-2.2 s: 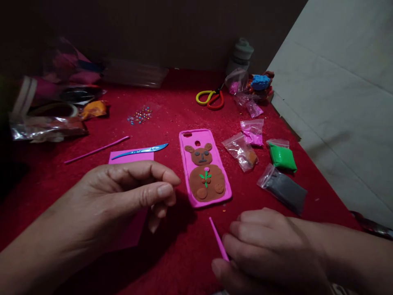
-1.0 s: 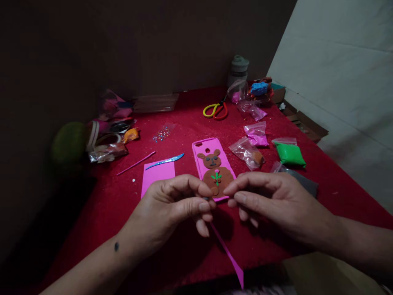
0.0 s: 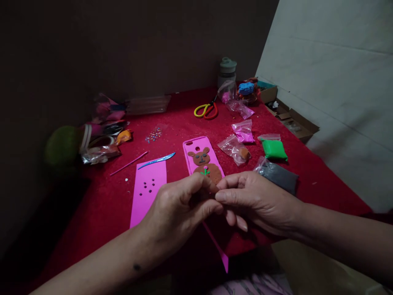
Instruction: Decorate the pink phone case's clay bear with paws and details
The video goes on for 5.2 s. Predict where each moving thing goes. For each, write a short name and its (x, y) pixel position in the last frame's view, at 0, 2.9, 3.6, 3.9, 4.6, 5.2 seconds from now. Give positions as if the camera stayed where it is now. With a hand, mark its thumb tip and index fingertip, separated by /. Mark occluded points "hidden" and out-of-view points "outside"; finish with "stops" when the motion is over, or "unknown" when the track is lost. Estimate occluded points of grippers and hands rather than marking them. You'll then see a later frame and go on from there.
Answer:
left hand: (219, 202)/(215, 201) (146, 183)/(144, 187) (155, 182)/(154, 186) (170, 180)/(166, 182) (216, 173)/(216, 181) (215, 173)/(216, 182)
right hand: (212, 196)/(219, 204) (235, 177)/(225, 170) (231, 167)/(224, 167) (229, 167)/(222, 169) (231, 164)/(227, 173) (233, 163)/(231, 171)

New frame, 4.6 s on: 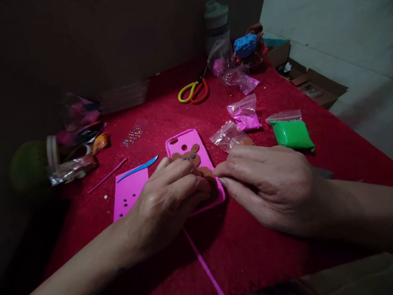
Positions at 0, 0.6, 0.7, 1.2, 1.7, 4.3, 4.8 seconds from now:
right hand: (226, 176)/(221, 187) (226, 176)/(226, 185) (227, 176)/(225, 185) (229, 176)/(228, 188) (226, 176)/(226, 187) (228, 185)/(217, 188) (227, 184)/(215, 183)

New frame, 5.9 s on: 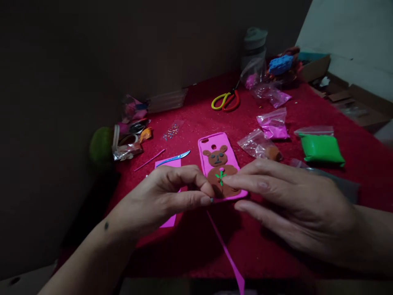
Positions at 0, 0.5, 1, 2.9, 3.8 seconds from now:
tiny black clay dot: (212, 199) (235, 204) (186, 181) hidden hidden
left hand: (213, 200)/(211, 205) (239, 204)/(239, 205) (184, 177)/(181, 183) (192, 185)/(190, 189) (238, 172)/(240, 179)
right hand: (243, 198)/(223, 187) (245, 203)/(235, 208) (243, 176)/(238, 184) (246, 180)/(239, 185) (246, 172)/(243, 183)

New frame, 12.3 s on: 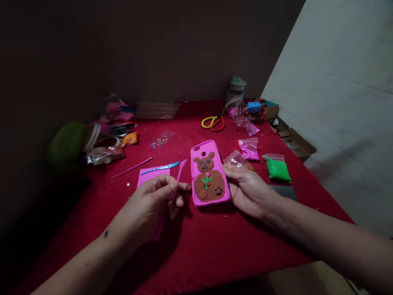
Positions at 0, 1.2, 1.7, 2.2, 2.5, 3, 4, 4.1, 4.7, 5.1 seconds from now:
pink phone case with clay bear: (209, 173) (227, 149) (226, 146) (225, 147) (224, 148) stops
pink sculpting tool with flat blade: (175, 188) (209, 188) (212, 188) (212, 188) (210, 189) (209, 189) (209, 190) (209, 190) (209, 188) (214, 189)
left hand: (181, 184)/(178, 188) (215, 188)/(203, 185) (219, 189)/(207, 194) (218, 191)/(209, 195) (214, 191)/(207, 196) (209, 192)/(206, 198) (208, 193)/(207, 200) (209, 193)/(207, 200) (208, 193)/(204, 201) (214, 194)/(210, 203)
right hand: (218, 169)/(222, 169) (241, 152)/(246, 151) (239, 152)/(239, 142) (238, 152)/(236, 142) (238, 153)/(235, 144) (237, 155)/(236, 144) (237, 155)/(232, 144) (237, 155)/(233, 144) (238, 155)/(235, 146) (240, 157)/(241, 154)

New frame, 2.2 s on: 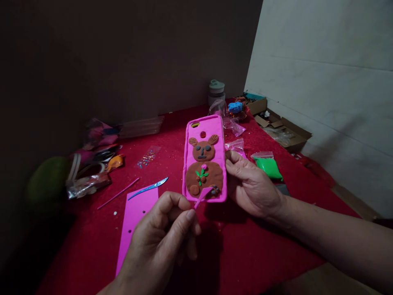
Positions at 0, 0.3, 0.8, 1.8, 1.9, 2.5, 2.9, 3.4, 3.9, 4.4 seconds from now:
pink phone case with clay bear: (205, 159) (204, 160) (204, 162) (204, 162) (204, 162) (204, 162) (203, 164) stops
left hand: (202, 211)/(193, 216) (198, 210)/(192, 217) (193, 212)/(190, 220) (192, 214)/(192, 222) (192, 213)/(192, 222) (191, 215)/(188, 224) (197, 215)/(194, 225) (195, 216)/(191, 224) (193, 221)/(192, 224) (193, 222)/(191, 225)
right hand: (219, 162)/(216, 151) (220, 163)/(215, 153) (220, 164)/(216, 154) (219, 165)/(212, 153) (219, 165)/(213, 154) (219, 165)/(216, 156) (220, 168)/(222, 164) stops

